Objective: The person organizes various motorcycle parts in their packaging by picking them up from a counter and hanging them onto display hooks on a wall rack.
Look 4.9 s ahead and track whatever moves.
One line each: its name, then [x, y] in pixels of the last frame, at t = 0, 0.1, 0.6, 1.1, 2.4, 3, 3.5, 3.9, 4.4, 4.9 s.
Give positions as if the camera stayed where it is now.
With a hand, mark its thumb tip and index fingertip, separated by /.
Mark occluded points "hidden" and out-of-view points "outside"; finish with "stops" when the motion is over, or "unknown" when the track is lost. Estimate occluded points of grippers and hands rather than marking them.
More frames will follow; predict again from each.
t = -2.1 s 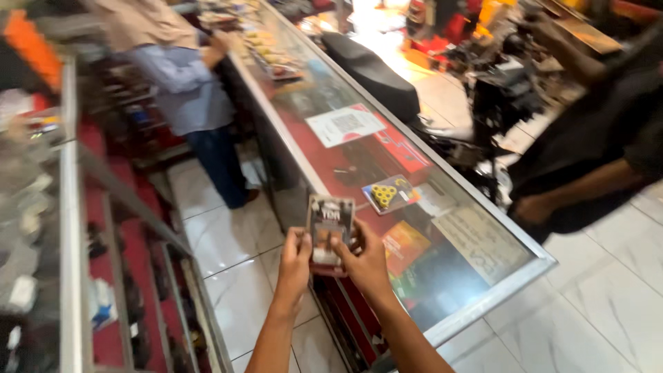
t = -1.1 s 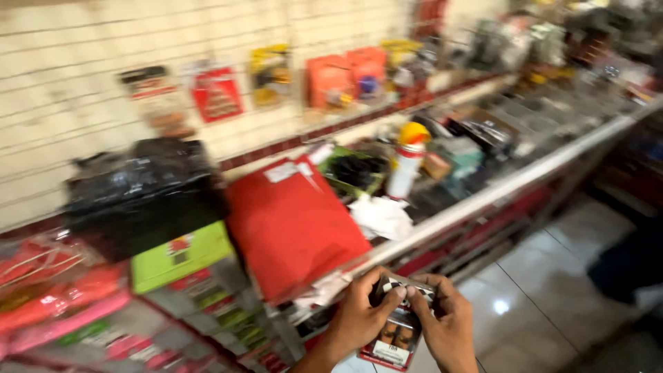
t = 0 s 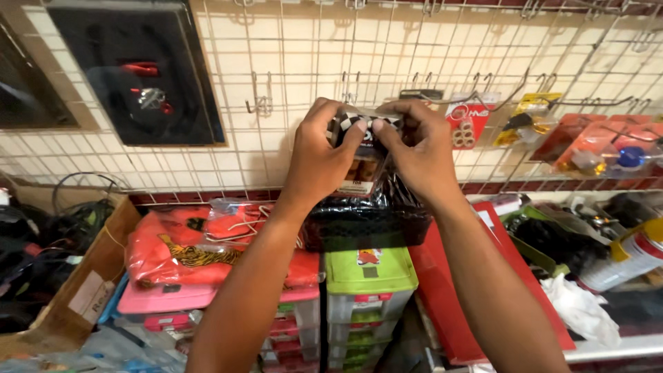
TDR blister pack of orange rollers: [362, 157] [364, 158] [370, 151] [340, 128] [325, 120] [320, 127] [321, 128] [320, 130] [322, 131] [312, 138]
left hand: [363, 123]/[356, 115] [363, 119]/[359, 111] [358, 122]/[357, 118] [330, 95]/[322, 88] [322, 99]/[314, 93] [314, 102]/[306, 95] [314, 102]/[304, 96] [316, 104]/[304, 98] [317, 113]/[300, 106] [327, 222]/[303, 204]
right hand: [377, 125]/[381, 113] [374, 123]/[375, 113] [370, 120]/[368, 116] [347, 95]/[344, 92] [351, 157]/[352, 154] [349, 178]/[351, 175] [341, 187]/[345, 177] [344, 190]/[349, 179] [343, 180]/[343, 168] [448, 206]/[453, 190]

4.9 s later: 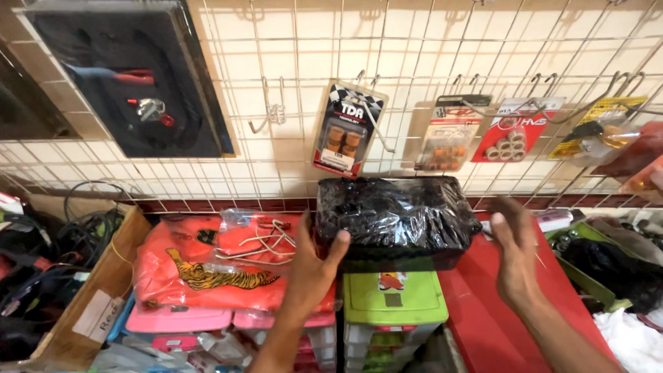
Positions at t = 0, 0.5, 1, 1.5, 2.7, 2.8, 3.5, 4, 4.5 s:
TDR blister pack of orange rollers: [347, 131] [347, 131] [347, 131] [347, 131] [346, 128] [347, 128] [349, 123] [355, 127] [362, 127]
black plastic-wrapped box: [395, 223] [385, 222] [386, 231] [390, 235] [393, 229] [395, 231] [400, 235] [397, 233] [395, 231]
left hand: [348, 231]/[320, 202] [352, 229]/[320, 208] [344, 235]/[314, 217] [346, 248]/[320, 226] [361, 157]/[317, 120] [362, 157]/[320, 122] [363, 155]/[320, 122] [374, 149]/[327, 126] [352, 106]/[332, 91]
right hand: [494, 216]/[500, 195] [455, 221]/[449, 205] [451, 231]/[450, 212] [458, 248]/[461, 224] [377, 231]/[381, 166] [391, 235]/[384, 180] [424, 251]/[397, 206] [399, 221]/[385, 185] [378, 106]/[384, 86]

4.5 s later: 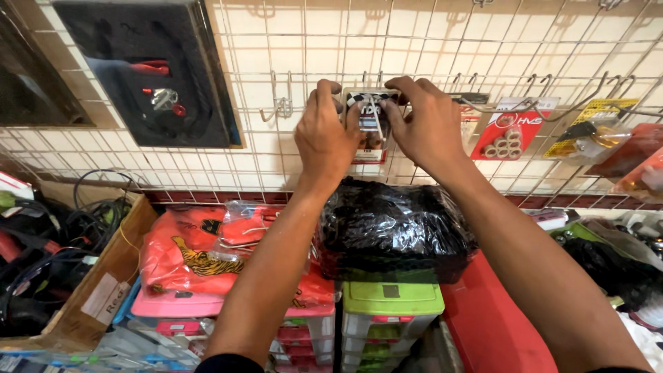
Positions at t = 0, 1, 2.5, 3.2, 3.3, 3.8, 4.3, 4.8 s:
left hand: [358, 104]/[338, 89] [364, 107]/[351, 83] [413, 231]/[400, 195] outside outside outside outside outside
right hand: [384, 104]/[390, 85] [388, 100]/[395, 82] [462, 273]/[486, 236] outside outside outside outside outside

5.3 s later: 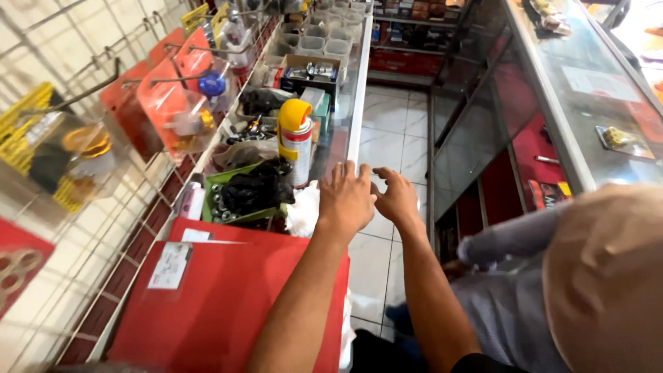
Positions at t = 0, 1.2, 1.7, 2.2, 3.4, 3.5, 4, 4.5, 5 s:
blue blister pack of yellow rollers: [624, 141] [624, 141] [624, 141] [607, 144] [513, 101] [496, 100] [440, 132] [390, 190] [326, 326]
left hand: [373, 199]/[364, 172] [475, 95]/[473, 74] [562, 100]/[569, 85] [608, 114]/[603, 100] [528, 73]/[524, 73] [509, 70]/[506, 74] [457, 100]/[451, 112] [406, 169]/[398, 176] [315, 354]/[307, 359]
right hand: [369, 186]/[376, 171] [483, 93]/[491, 84] [569, 101]/[580, 96] [597, 116]/[619, 121] [539, 66]/[549, 57] [520, 66]/[527, 59] [463, 95]/[462, 95] [401, 155]/[399, 151] [317, 312]/[311, 304]

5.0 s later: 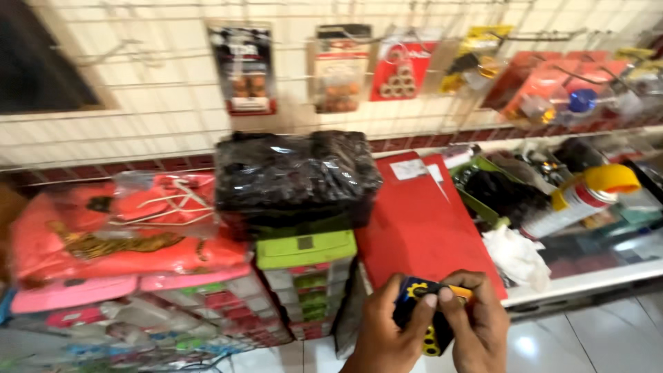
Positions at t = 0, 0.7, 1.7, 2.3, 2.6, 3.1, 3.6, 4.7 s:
blue blister pack of yellow rollers: [430, 314] [295, 294] [59, 113] [125, 93] [137, 81] [130, 67] [142, 71] [121, 73]
left hand: [433, 295]/[422, 293] [293, 268]/[289, 267] [41, 35]/[59, 46] [121, 52]/[116, 54] [137, 50]/[112, 36] [132, 65]/[120, 32] [153, 65]/[138, 41] [293, 224]/[290, 202]
right hand: [447, 291]/[449, 285] [311, 258]/[310, 252] [100, 45]/[92, 46] [152, 52]/[159, 51] [171, 49]/[170, 41] [162, 69]/[155, 33] [177, 65]/[162, 32] [304, 251]/[314, 208]

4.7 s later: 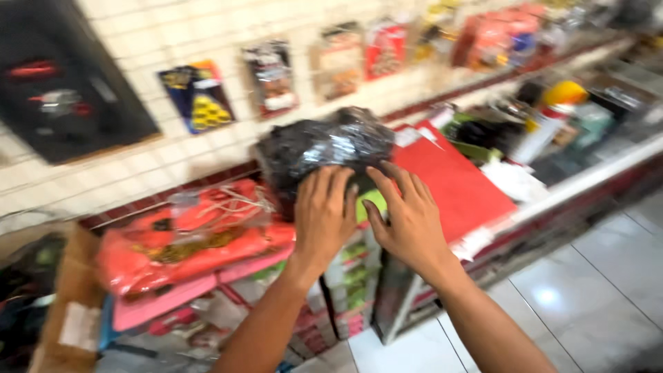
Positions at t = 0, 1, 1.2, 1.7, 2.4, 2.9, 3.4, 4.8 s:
left hand: [352, 190]/[348, 171] outside outside outside outside outside outside outside
right hand: [368, 207]/[372, 168] outside outside outside outside outside outside outside

